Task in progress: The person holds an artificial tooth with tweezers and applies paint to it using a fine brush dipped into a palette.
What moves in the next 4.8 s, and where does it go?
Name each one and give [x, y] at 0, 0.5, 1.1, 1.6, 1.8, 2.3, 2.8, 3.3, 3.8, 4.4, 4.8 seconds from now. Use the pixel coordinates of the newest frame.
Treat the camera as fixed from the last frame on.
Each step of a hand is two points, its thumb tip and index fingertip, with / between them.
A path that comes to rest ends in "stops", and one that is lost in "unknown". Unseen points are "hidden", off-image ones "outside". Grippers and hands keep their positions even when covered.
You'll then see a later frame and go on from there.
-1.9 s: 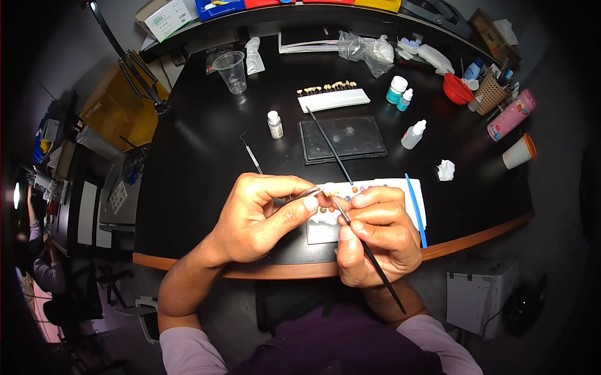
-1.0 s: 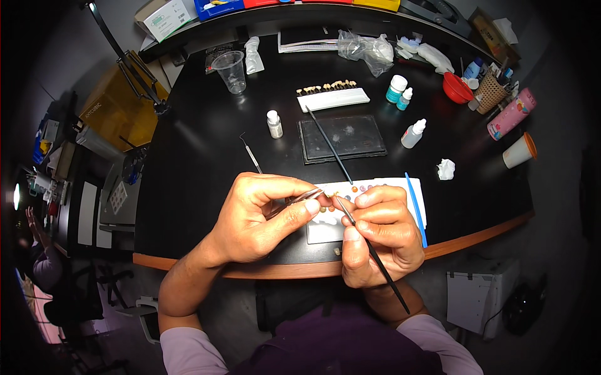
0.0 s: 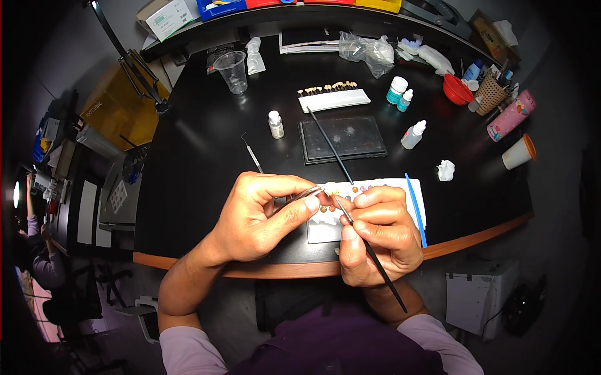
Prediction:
left hand: [312, 198]/[325, 199] [313, 199]/[324, 199] [315, 197]/[327, 198] [317, 204]/[326, 197] [317, 203]/[327, 196] [317, 206]/[327, 196] [315, 208]/[324, 196] [315, 208]/[325, 197] [316, 207]/[324, 198] [313, 188]/[326, 196] [312, 185]/[327, 194]

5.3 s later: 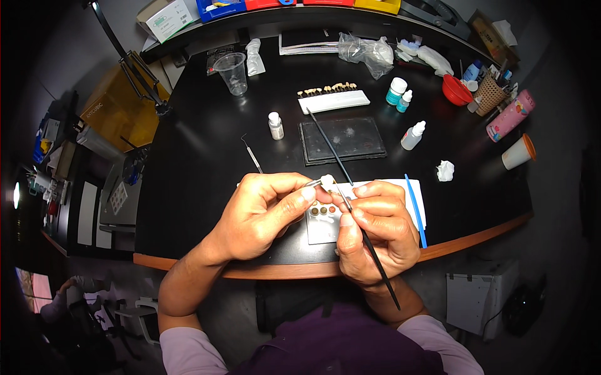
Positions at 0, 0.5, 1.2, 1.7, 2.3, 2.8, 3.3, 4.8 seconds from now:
fine black-handled paintbrush: [369, 245] [369, 251] [356, 249] [356, 250] [359, 250] [363, 251] [363, 251] [369, 251]
white artificial tooth: [327, 182] [313, 182] [308, 180] [312, 182] [315, 183] [322, 184] [324, 185] [327, 187]
left hand: [311, 187]/[326, 195] [299, 185]/[324, 196] [294, 182]/[315, 203] [299, 186]/[316, 205] [303, 192]/[318, 200] [307, 197]/[321, 197] [309, 198]/[320, 198] [313, 201]/[326, 203]
right hand: [340, 214]/[353, 215] [336, 223]/[353, 220] [320, 221]/[339, 216] [323, 223]/[340, 218] [325, 225]/[345, 222] [332, 224]/[351, 221] [333, 226]/[352, 223] [339, 225]/[357, 223]

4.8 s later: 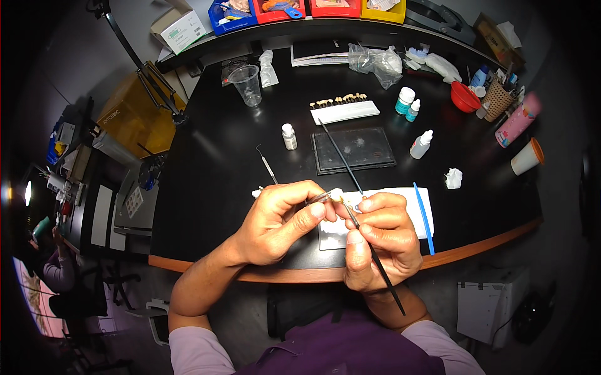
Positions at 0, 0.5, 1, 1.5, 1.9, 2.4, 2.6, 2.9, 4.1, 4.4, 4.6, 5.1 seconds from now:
fine black-handled paintbrush: [374, 256] [374, 260] [356, 267] [378, 255] [379, 255] [380, 254] [374, 260] [361, 266] [377, 255] [377, 255] [376, 254] [362, 263]
metal tweezers: [317, 199] [317, 199] [313, 186] [318, 191] [317, 195] [316, 195] [316, 194] [316, 192] [319, 195] [319, 195] [319, 195] [315, 189]
white artificial tooth: [336, 195] [336, 195] [333, 179] [338, 187] [338, 190] [337, 190] [336, 190] [336, 188] [339, 186] [340, 186] [340, 185] [335, 180]
left hand: [322, 208]/[335, 210] [322, 207]/[333, 211] [318, 192]/[327, 198] [322, 198]/[333, 197] [322, 201]/[332, 201] [322, 201]/[331, 203] [319, 201]/[329, 201] [318, 199]/[327, 201] [325, 203]/[332, 205] [325, 202]/[332, 205] [324, 202]/[331, 204] [323, 192]/[329, 205]
right hand: [347, 231]/[363, 228] [348, 235]/[365, 233] [326, 242]/[332, 243] [352, 227]/[365, 224] [352, 224]/[364, 225] [351, 223]/[364, 224] [345, 232]/[356, 230] [332, 240]/[337, 238] [348, 224]/[361, 223] [348, 223]/[361, 222] [346, 222]/[360, 221] [330, 237]/[337, 234]

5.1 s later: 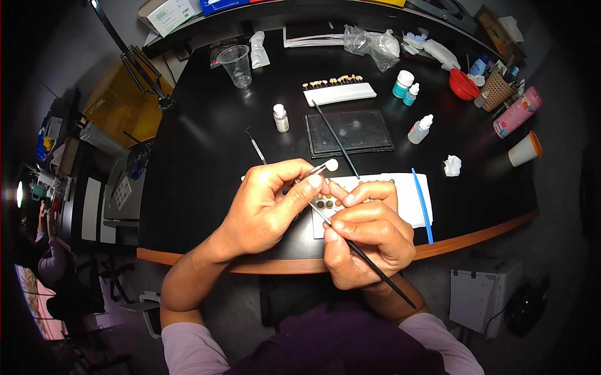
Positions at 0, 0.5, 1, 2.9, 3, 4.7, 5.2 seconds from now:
fine black-handled paintbrush: [362, 255] [409, 259] [435, 251] [420, 188] [422, 177] hidden hidden
metal tweezers: [310, 174] [315, 172] [301, 175] [306, 146] [306, 137] [292, 109] [292, 113]
white artificial tooth: [332, 165] [330, 167] [319, 174] [321, 140] [322, 131] [299, 102] [300, 108]
left hand: [319, 177]/[325, 191] [315, 176]/[328, 189] [304, 179]/[309, 177] [302, 152]/[327, 155] [305, 143]/[329, 148] [293, 108]/[311, 115] [293, 113]/[317, 123]
right hand: [327, 227]/[335, 224] [382, 230]/[392, 230] [409, 229]/[410, 231] [380, 157]/[385, 143] [383, 143]/[386, 130] unknown

